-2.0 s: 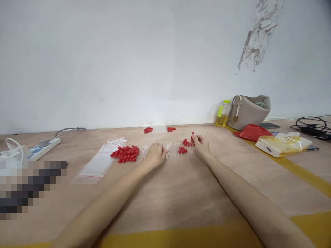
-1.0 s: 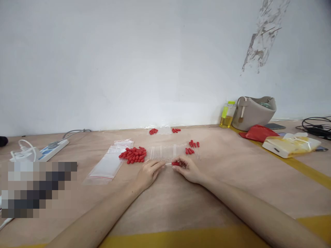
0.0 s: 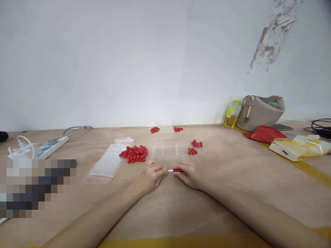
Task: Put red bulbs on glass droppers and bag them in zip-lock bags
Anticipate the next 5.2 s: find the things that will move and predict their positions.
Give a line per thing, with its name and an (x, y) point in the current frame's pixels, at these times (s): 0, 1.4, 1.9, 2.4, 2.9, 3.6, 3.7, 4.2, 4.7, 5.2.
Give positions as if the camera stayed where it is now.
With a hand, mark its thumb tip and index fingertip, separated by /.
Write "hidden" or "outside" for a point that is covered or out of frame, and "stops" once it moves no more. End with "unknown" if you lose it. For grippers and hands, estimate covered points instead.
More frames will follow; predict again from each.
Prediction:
red rubber bulb: (177, 170) (199, 143) stops
clear glass dropper tube: (167, 171) (204, 151) hidden hidden hidden (203, 151) stops
red rubber bulb: hidden hidden hidden (194, 151) (193, 150) (177, 157) (174, 162) (175, 164) (176, 168) (176, 168)
clear glass dropper tube: hidden hidden hidden hidden (176, 150) (164, 160) (164, 161) (165, 164) (167, 168) (166, 168)
left hand: (166, 172)/(169, 171) (167, 170)/(169, 169) (167, 170)/(169, 167) (175, 150)/(171, 151) (178, 149)/(173, 146) (161, 161)/(162, 161) (160, 164)/(164, 163) (162, 166)/(167, 164) (159, 170)/(169, 167) (165, 171)/(171, 168)
right hand: (176, 173)/(173, 173) (200, 141)/(201, 143) (198, 146)/(200, 148) (195, 149)/(197, 152) (195, 146)/(197, 151) (179, 159)/(174, 157) (176, 164)/(172, 162) (175, 167)/(171, 164) (175, 170)/(171, 169) (173, 171)/(170, 170)

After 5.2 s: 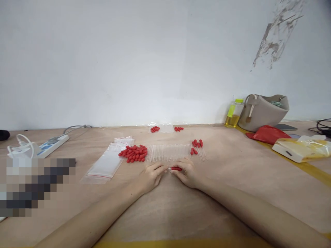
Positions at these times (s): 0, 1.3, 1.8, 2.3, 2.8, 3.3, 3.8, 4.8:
red rubber bulb: (175, 169) (199, 137) (202, 142) stops
clear glass dropper tube: (166, 169) (202, 148) hidden hidden hidden hidden hidden hidden
red rubber bulb: (196, 152) (196, 152) (197, 151) (184, 157) (184, 162) (182, 163) (179, 165) (178, 169)
clear glass dropper tube: hidden hidden hidden hidden (156, 149) (166, 162) (168, 165) (169, 169)
left hand: (165, 172)/(171, 168) (164, 166)/(166, 167) (164, 167)/(166, 166) (153, 149)/(149, 150) (157, 147)/(153, 148) (164, 166)/(167, 165) (165, 167)/(171, 167) (166, 170)/(172, 170)
right hand: (173, 172)/(170, 170) (197, 139)/(197, 137) (190, 153)/(192, 149) (185, 162)/(181, 155) (183, 165)/(180, 162) (181, 166)/(179, 164) (179, 166)/(174, 165) (176, 171)/(174, 170)

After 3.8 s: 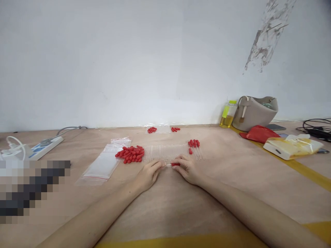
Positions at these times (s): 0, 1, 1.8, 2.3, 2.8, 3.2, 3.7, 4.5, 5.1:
red rubber bulb: (175, 165) (175, 168) (189, 150) (197, 133) (196, 137) hidden hidden hidden hidden
clear glass dropper tube: (165, 165) (166, 169) (174, 157) (198, 145) (197, 148) hidden hidden hidden hidden
right hand: (175, 166)/(170, 165) (173, 171)/(170, 170) (184, 152)/(186, 149) (195, 137)/(194, 135) (192, 139)/(194, 137) (191, 148)/(193, 151) (190, 150)/(196, 155) stops

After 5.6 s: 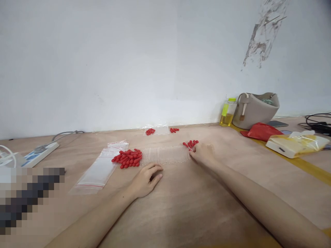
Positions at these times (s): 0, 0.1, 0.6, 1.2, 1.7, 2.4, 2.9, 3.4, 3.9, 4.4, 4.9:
red rubber bulb: (190, 153) (190, 153) (190, 151) (172, 170) (172, 172) (172, 168) (172, 167) (173, 171) (173, 174) (172, 175) (181, 161)
clear glass dropper tube: hidden hidden hidden hidden (151, 155) (159, 162) (162, 169) (163, 171) (164, 174) (163, 175) (167, 168)
left hand: (161, 175)/(166, 171) (161, 175)/(165, 170) (161, 175)/(166, 170) (156, 169)/(157, 169) (151, 151)/(146, 152) (158, 160)/(158, 161) (160, 172)/(164, 171) (158, 174)/(166, 172) (161, 177)/(166, 177) (163, 176)/(168, 177) (162, 174)/(163, 174)
right hand: (192, 150)/(195, 154) (192, 150)/(194, 153) (194, 152)/(194, 154) (180, 170)/(178, 171) (172, 173)/(173, 171) (175, 169)/(170, 167) (175, 169)/(168, 168) (173, 172)/(167, 170) (172, 177)/(169, 175) (170, 177)/(167, 176) (175, 165)/(176, 161)

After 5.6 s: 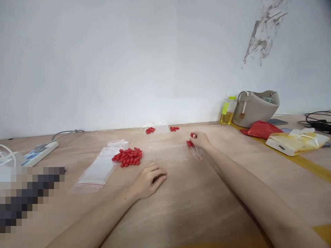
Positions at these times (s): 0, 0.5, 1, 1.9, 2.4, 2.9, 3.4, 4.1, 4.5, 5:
red rubber bulb: hidden hidden hidden (154, 160) (161, 170) (162, 166) (162, 169) (163, 173) (164, 174) (188, 137)
clear glass dropper tube: hidden hidden hidden (183, 150) (176, 170) (175, 164) (173, 168) (173, 173) (173, 174) (195, 147)
left hand: (165, 177)/(169, 175) (165, 176)/(169, 175) (162, 173)/(165, 172) (151, 162)/(150, 164) (162, 171)/(164, 171) (162, 168)/(165, 165) (164, 170)/(167, 169) (166, 175)/(168, 177) (166, 177)/(169, 177) (155, 170)/(159, 164)
right hand: (192, 139)/(190, 136) (190, 144)/(191, 146) (189, 148)/(191, 149) (184, 152)/(187, 157) (179, 172)/(182, 166) (179, 165)/(180, 168) (175, 169)/(177, 172) (173, 172)/(175, 178) (170, 173)/(172, 180) (193, 146)/(194, 151)

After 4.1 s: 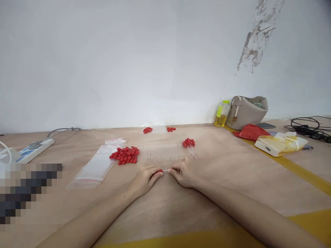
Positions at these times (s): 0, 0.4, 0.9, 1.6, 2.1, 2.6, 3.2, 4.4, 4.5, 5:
red rubber bulb: (159, 171) (160, 172) (184, 138) (188, 141) hidden hidden hidden hidden hidden hidden
clear glass dropper tube: (169, 171) (168, 172) (190, 147) hidden hidden hidden hidden hidden hidden hidden
red rubber bulb: hidden hidden hidden hidden hidden hidden (128, 151) (155, 166) stops
clear glass dropper tube: hidden hidden hidden hidden hidden (178, 151) (167, 162) (170, 160) (170, 160) (168, 165)
left hand: (162, 173)/(164, 175) (162, 174)/(165, 175) (152, 168)/(155, 163) (153, 169)/(156, 169) (151, 167)/(149, 169) (133, 151)/(131, 153) (129, 153)/(130, 154) (157, 167)/(159, 168) stops
right hand: (169, 170)/(170, 175) (166, 171)/(168, 178) (188, 146)/(189, 151) (187, 148)/(190, 152) (183, 149)/(185, 151) (181, 149)/(182, 149) (174, 165)/(168, 162) (175, 163)/(171, 163) (174, 163)/(171, 163) (171, 167)/(167, 169)

